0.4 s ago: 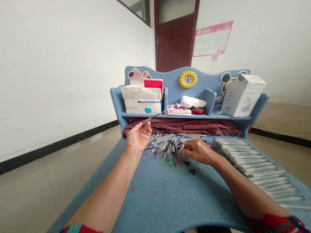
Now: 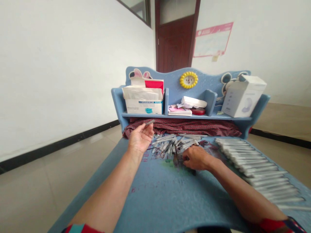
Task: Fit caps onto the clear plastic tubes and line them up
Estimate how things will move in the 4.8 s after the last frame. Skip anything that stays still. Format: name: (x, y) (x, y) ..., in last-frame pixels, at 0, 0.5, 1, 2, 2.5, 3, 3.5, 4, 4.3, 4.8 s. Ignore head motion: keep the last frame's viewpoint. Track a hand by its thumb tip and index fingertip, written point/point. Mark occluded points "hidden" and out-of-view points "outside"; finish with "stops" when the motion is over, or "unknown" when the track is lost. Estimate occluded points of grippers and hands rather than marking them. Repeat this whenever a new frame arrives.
clear plastic pen tube: (148, 124) (168, 138) (171, 141) (170, 143) (171, 142) stops
small pen cap: (184, 162) (185, 146) (181, 146) (180, 147) (180, 147) (180, 147) (182, 148) (183, 144) (182, 145) (182, 147)
left hand: (146, 126)/(147, 124) (168, 138)/(171, 138) (172, 140)/(174, 140) (174, 141)/(175, 142) stops
right hand: (186, 161)/(187, 163) (185, 146)/(188, 146) (183, 147)/(185, 147) (184, 147)/(185, 149) (182, 148)/(183, 147) (183, 148)/(185, 152) stops

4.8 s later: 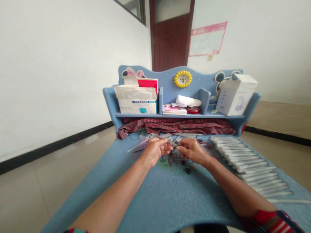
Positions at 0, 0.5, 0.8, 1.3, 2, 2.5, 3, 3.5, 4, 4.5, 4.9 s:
clear plastic pen tube: (166, 141) (164, 136) (164, 136) (165, 136) (172, 151) (196, 149) (259, 171) (244, 167) hidden hidden hidden
left hand: (169, 141)/(168, 140) (170, 139)/(169, 140) (170, 139)/(170, 140) (170, 140)/(170, 140) (177, 146)/(174, 149) (180, 142)/(178, 148) (182, 148)/(179, 152) (183, 150)/(179, 154) (176, 148)/(172, 152) (167, 146)/(166, 149) (153, 141)/(154, 141)
right hand: (176, 148)/(180, 152) (178, 144)/(179, 153) (178, 144)/(178, 153) (178, 147)/(179, 154) (177, 145)/(172, 141) (209, 149)/(203, 148) (277, 171)/(273, 172) (248, 169)/(244, 168) (194, 142)/(194, 140) (191, 141)/(193, 141) (191, 143)/(193, 143)

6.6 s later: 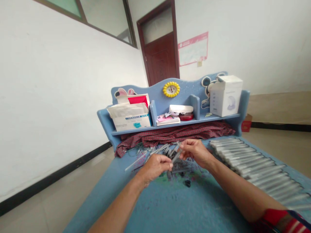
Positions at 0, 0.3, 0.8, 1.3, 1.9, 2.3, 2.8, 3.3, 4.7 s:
clear plastic pen tube: (175, 158) (167, 170) (154, 146) (158, 150) (156, 149) (157, 150) (160, 153) (169, 164) (171, 163)
left hand: (172, 167)/(173, 169) (171, 167)/(171, 167) (158, 147)/(158, 148) (162, 151)/(161, 151) (160, 149)/(159, 149) (161, 148)/(159, 150) (165, 152)/(164, 155) (174, 163)/(171, 170) (173, 170)/(172, 171)
right hand: (180, 147)/(181, 149) (175, 154)/(177, 155) (171, 164)/(174, 166) (170, 161)/(172, 165) (172, 161)/(174, 163) (187, 158)/(188, 161) (187, 177)/(183, 175) (178, 162)/(179, 159) (185, 160)/(182, 164)

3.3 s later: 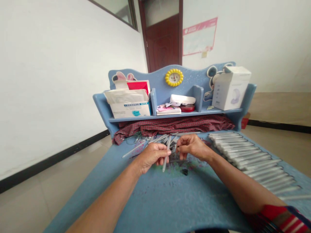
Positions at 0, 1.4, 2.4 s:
left hand: (172, 152)/(169, 159) (170, 159)/(169, 160) (163, 160)/(162, 163)

